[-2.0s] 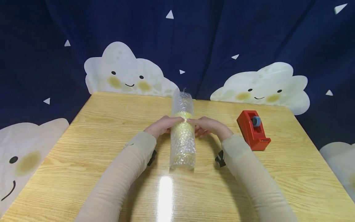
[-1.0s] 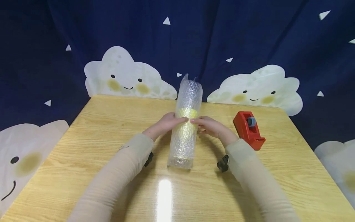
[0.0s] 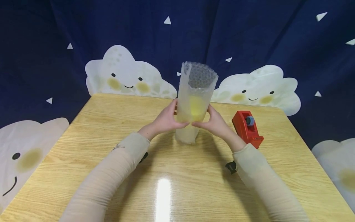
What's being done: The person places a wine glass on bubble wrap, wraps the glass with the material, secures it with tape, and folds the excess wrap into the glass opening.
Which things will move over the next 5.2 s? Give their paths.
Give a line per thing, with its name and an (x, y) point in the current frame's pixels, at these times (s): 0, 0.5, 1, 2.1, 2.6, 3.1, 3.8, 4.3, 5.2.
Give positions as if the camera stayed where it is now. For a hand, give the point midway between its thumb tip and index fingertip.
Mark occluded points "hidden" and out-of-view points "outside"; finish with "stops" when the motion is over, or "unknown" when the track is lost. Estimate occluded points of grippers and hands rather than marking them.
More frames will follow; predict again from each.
bubble-wrapped yellow glass: (192, 110) (192, 112) (192, 112) (191, 112) (191, 113) (191, 116) stops
left hand: (188, 111) (187, 113) (187, 112) (184, 103) (185, 104) (185, 104) (190, 103) (188, 104) (188, 100)
right hand: (197, 113) (196, 114) (196, 115) (196, 115) (202, 102) (198, 106) (200, 107) (200, 100) (197, 106)

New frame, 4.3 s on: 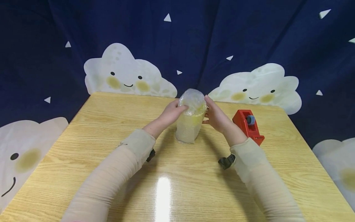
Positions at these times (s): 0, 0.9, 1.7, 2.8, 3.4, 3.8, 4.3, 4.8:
right hand: (201, 99) (197, 105) (198, 103) (197, 108) (197, 102) (200, 100) (199, 102) (199, 106)

